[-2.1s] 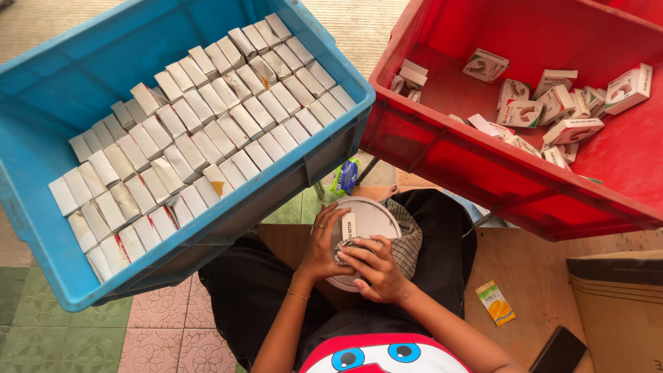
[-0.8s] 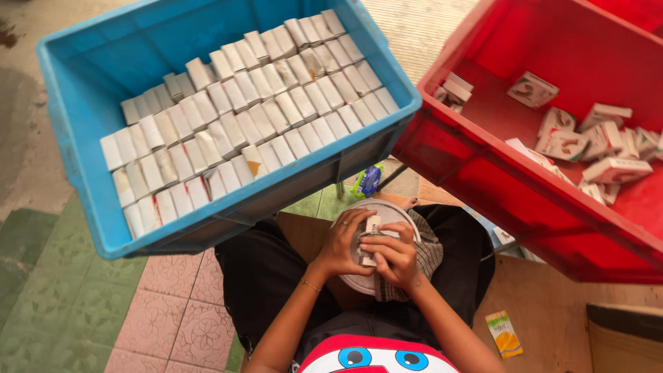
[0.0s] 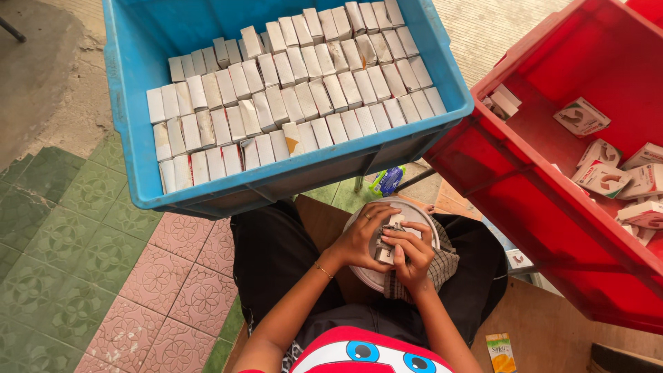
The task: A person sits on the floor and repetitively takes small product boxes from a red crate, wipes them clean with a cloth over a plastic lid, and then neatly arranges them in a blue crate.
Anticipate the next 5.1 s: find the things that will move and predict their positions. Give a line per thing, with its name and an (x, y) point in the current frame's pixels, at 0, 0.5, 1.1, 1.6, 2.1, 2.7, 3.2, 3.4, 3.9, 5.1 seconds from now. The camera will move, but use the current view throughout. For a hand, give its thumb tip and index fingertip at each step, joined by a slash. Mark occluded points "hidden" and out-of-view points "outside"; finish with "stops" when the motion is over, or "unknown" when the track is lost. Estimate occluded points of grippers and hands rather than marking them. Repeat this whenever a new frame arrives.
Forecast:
right hand: (399, 247)/(382, 240) (388, 268)/(376, 252) (395, 254)/(381, 244) (397, 252)/(383, 243) (397, 252)/(383, 243) (397, 252)/(383, 243) (396, 256)/(383, 246) (398, 264)/(383, 257) (415, 243)/(395, 242) (396, 264)/(379, 261)

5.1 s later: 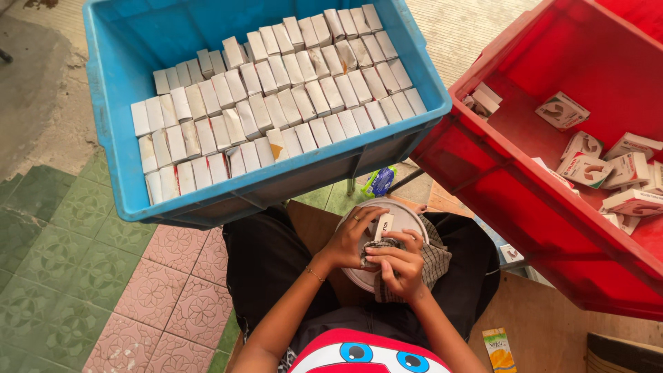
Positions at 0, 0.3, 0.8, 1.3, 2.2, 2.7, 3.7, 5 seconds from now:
small white product box with red print: (381, 234) (381, 234) (379, 234) (380, 234) (381, 247) (385, 239) (380, 245) (371, 236)
left hand: (387, 269)/(387, 212) (383, 269)/(385, 211) (381, 269)/(383, 212) (383, 269)/(387, 212) (382, 267)/(387, 214) (375, 265)/(376, 214) (370, 269)/(370, 217) (358, 261)/(348, 227)
right hand: (383, 264)/(367, 262) (387, 259)/(369, 255) (386, 258)/(369, 254) (388, 252)/(370, 253) (392, 247)/(380, 227) (383, 249)/(385, 223) (385, 265)/(398, 235) (381, 252)/(384, 233)

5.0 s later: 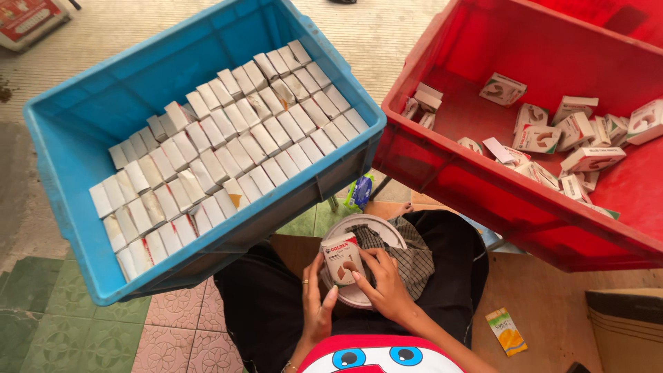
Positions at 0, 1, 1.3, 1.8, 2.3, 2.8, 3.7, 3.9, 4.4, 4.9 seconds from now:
small white product box with red print: (343, 259) (106, 105) (143, 128) (159, 125) (160, 132) (161, 128) (163, 126) (159, 123) hidden hidden
gray checkered cloth: (408, 260) (389, 257) stops
left hand: (333, 288)/(320, 256) (96, 123)/(78, 116) (98, 112)/(113, 123) (112, 113)/(134, 121) (121, 115)/(136, 118) (128, 120)/(133, 124) (152, 116)/(146, 122) (148, 115)/(142, 121) (174, 110)/(138, 103) (374, 118)/(289, 62)
right hand: (356, 273)/(356, 252) (114, 87)/(120, 86) (119, 110)/(140, 107) (165, 124)/(159, 110) (165, 124)/(162, 125) (161, 139)/(159, 114) (170, 132)/(156, 109) (165, 135)/(159, 116) (158, 124)/(160, 108) (330, 120)/(337, 72)

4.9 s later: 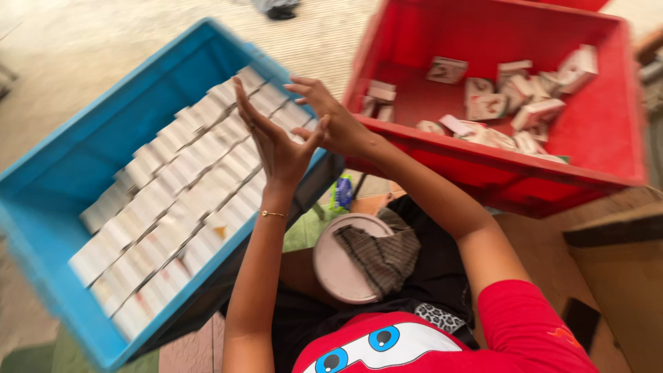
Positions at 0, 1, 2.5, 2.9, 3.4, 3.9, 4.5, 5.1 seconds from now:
small white product box with red print: (487, 107) (497, 100) (510, 45) (536, 33) (378, 157) (335, 252) (337, 251) (350, 250)
gray checkered cloth: (381, 252) (381, 252) (381, 252) (381, 252) (381, 252) (381, 252) (391, 243) (390, 239)
left hand: (330, 120)/(238, 86) (498, 117)/(478, 110) (528, 32)/(475, 43) (528, 45)/(480, 39) (352, 178)/(331, 148) (349, 278)/(311, 237) (346, 283)/(326, 232) (354, 279)/(342, 230)
right hand: (290, 131)/(285, 86) (493, 115)/(495, 92) (499, 66)/(504, 52) (509, 66)/(520, 35) (389, 182)/(381, 149) (355, 256)/(345, 238) (373, 250)/(365, 249) (358, 262)/(347, 240)

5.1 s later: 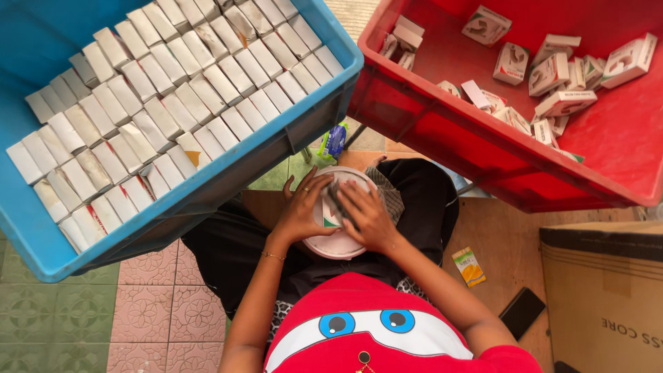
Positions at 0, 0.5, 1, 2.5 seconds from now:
right hand: (343, 219)/(336, 193) (325, 263)/(323, 216) (329, 222)/(332, 185) (329, 228)/(326, 208)

